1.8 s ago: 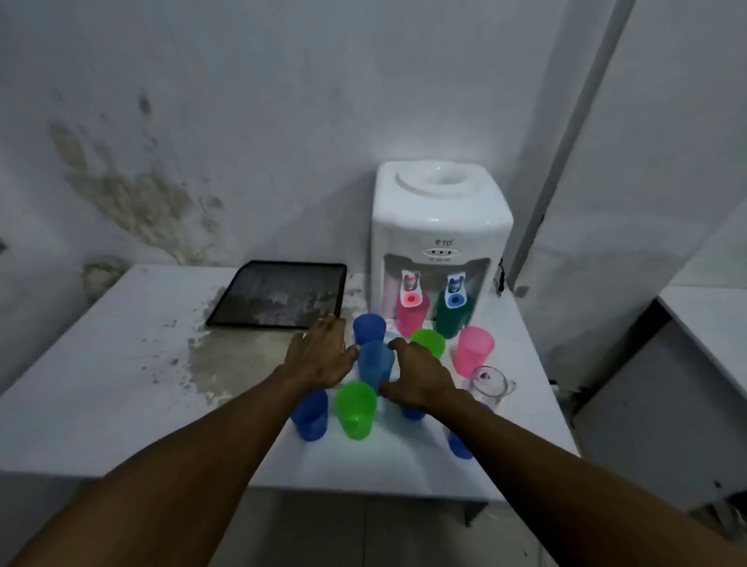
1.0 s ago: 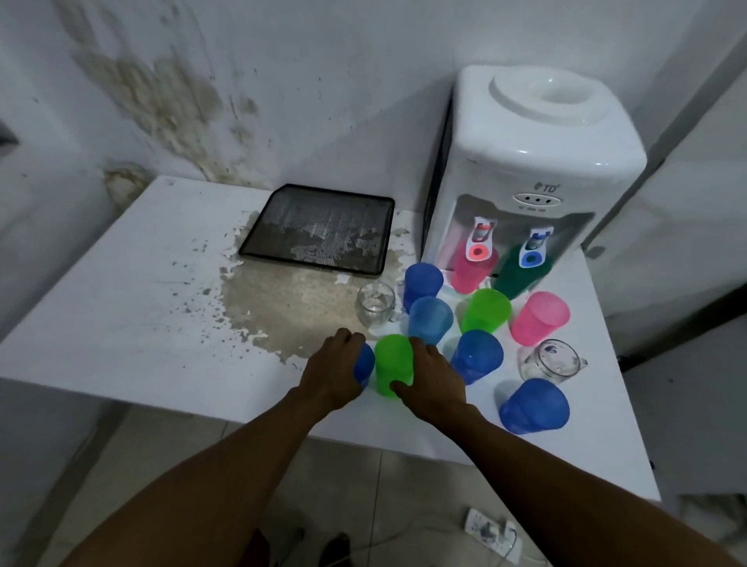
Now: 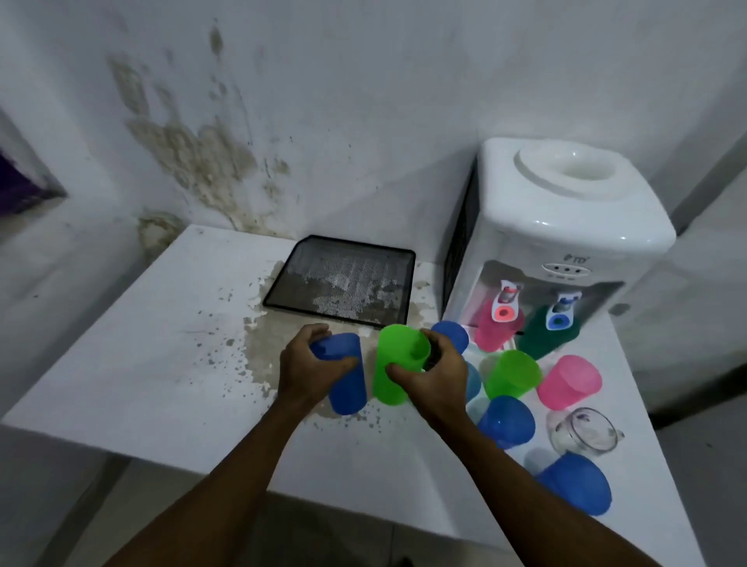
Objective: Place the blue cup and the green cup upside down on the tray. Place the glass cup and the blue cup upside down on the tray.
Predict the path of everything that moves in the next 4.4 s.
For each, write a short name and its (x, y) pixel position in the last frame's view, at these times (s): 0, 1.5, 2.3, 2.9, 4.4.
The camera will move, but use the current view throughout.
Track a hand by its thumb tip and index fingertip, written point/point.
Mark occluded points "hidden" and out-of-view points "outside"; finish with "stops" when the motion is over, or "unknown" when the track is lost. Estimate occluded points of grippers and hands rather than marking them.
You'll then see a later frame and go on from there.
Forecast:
blue plastic cup: (343, 372) (305, 243) (313, 235) (310, 241) (310, 241)
green plastic cup: (398, 362) (343, 241) (337, 241) stops
clear glass mug: (400, 361) (400, 361) (400, 361) (400, 361) (358, 289)
blue plastic cup: (451, 336) (451, 336) (451, 336) (451, 336) (413, 289)
left hand: (354, 359)/(329, 330) (313, 243)/(293, 240) (319, 249)/(304, 224) (344, 273)/(338, 259) (355, 261)/(369, 272)
right hand: (388, 368)/(415, 334) (337, 246)/(352, 228) (327, 253)/(344, 226) (365, 272)/(367, 262) (393, 288)/(428, 262)

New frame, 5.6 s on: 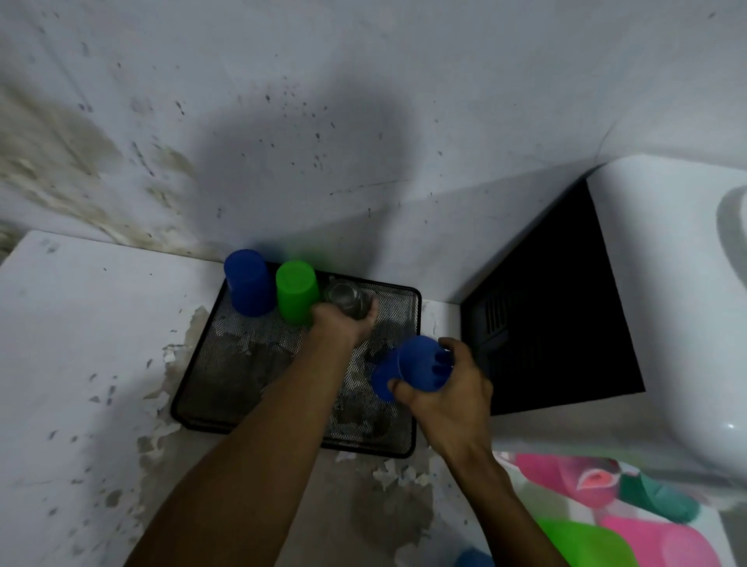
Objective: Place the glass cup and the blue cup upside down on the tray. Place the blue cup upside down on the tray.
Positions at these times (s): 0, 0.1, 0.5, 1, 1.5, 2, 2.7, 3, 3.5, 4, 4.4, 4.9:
blue plastic cup: (412, 367) (414, 366) (398, 335) (398, 309) (395, 299) stops
light blue plastic cup: (473, 559) (473, 559) (473, 559) (473, 559) (473, 559) (473, 559) (471, 547) (451, 546) (358, 434) (328, 382) (340, 346) (337, 348)
blue plastic cup: hidden hidden hidden hidden hidden outside outside outside (498, 564) (421, 410) (399, 378) (374, 360)
left hand: (328, 300)/(351, 291) (329, 303)/(357, 293) (370, 312)/(377, 346) (410, 336)/(387, 289) (408, 322)/(375, 272) (438, 397)/(432, 384) outside outside/(518, 557) (375, 438)/(359, 415) (338, 379)/(337, 392) (351, 376)/(316, 335) (347, 379)/(317, 324)
right hand: (390, 383)/(434, 335) (394, 381)/(439, 334) (410, 341)/(444, 323) (413, 386)/(448, 356) (431, 413)/(457, 381) (478, 498)/(489, 459) outside outside outside/(531, 507) (446, 385)/(418, 380) (395, 360)/(393, 364) (372, 372)/(399, 326)

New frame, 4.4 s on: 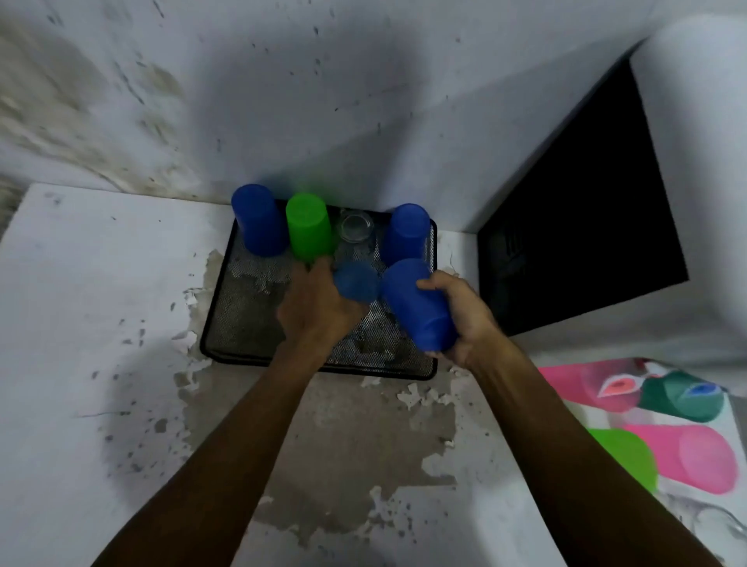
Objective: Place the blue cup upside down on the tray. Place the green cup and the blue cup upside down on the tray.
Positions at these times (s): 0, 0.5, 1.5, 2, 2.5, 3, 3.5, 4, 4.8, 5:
blue plastic cup: (419, 304) (392, 289) (402, 284) stops
green plastic cup: (626, 457) (626, 457) (626, 457) (626, 457) (626, 457) (578, 465) (365, 366) (243, 299) (246, 274) (253, 270)
blue plastic cup: outside outside outside outside outside outside (479, 438) (320, 362) (298, 314) (293, 304)
left hand: (370, 305)/(332, 268) (366, 309)/(332, 257) (374, 311)/(327, 251) (515, 444)/(505, 431) (639, 529)/(605, 421) (628, 525)/(586, 445) (356, 350)/(365, 345) (253, 302)/(216, 298) (245, 294)/(210, 252) (257, 291)/(224, 247)
right hand: (415, 285)/(412, 291) (392, 301)/(416, 253) (393, 314)/(432, 264) (522, 467)/(528, 446) outside outside (472, 443)/(508, 394) (278, 361)/(335, 307) (281, 294)/(275, 266) (288, 291)/(278, 260)

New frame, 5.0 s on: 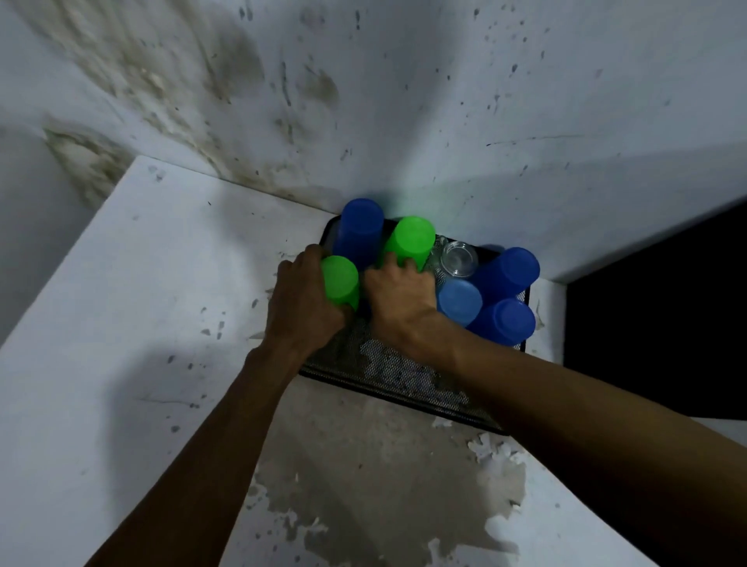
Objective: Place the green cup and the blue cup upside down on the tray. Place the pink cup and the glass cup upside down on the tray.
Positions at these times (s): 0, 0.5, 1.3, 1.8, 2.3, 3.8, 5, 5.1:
blue plastic cup: (385, 331) (372, 302) (391, 293) stops
pink plastic cup: outside outside outside outside outside (437, 359) (445, 375) (445, 375)
clear glass mug with print: outside outside outside outside outside (560, 473) (511, 395) (506, 390)
left hand: (353, 310)/(328, 259) (350, 302)/(335, 252) (616, 537)/(616, 523) outside outside (456, 392)/(421, 332) (534, 431)/(509, 366) (528, 422)/(500, 359)
right hand: (382, 315)/(375, 281) (386, 309)/(378, 262) (637, 552)/(653, 524) outside outside (542, 494)/(584, 453) (556, 538)/(602, 483) (564, 537)/(607, 487)

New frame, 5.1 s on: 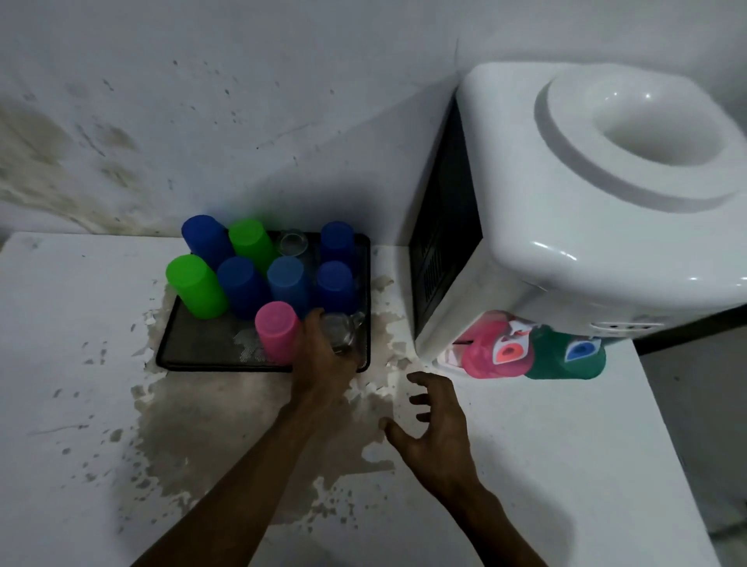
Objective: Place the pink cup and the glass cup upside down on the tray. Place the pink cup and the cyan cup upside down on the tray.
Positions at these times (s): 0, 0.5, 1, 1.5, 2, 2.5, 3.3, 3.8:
pink plastic cup: (494, 350) (494, 350) (494, 350) (503, 356) (488, 372) (363, 397) (146, 339) (175, 328)
teal plastic cup: (566, 355) (566, 355) (566, 355) (565, 356) (564, 403) (426, 438) (205, 326) (208, 338)
left hand: (358, 350)/(326, 307) (359, 353)/(326, 311) (405, 392)/(371, 348) (524, 383)/(486, 330) (522, 405)/(476, 352) (398, 430)/(349, 379) (163, 349)/(106, 322) (193, 348)/(148, 306)
right hand: (377, 421)/(405, 374) (408, 424)/(427, 388) (479, 417)/(505, 404) (542, 367)/(591, 345) (542, 404)/(591, 391) (417, 451)/(439, 394) (207, 340)/(205, 290) (223, 339)/(205, 298)

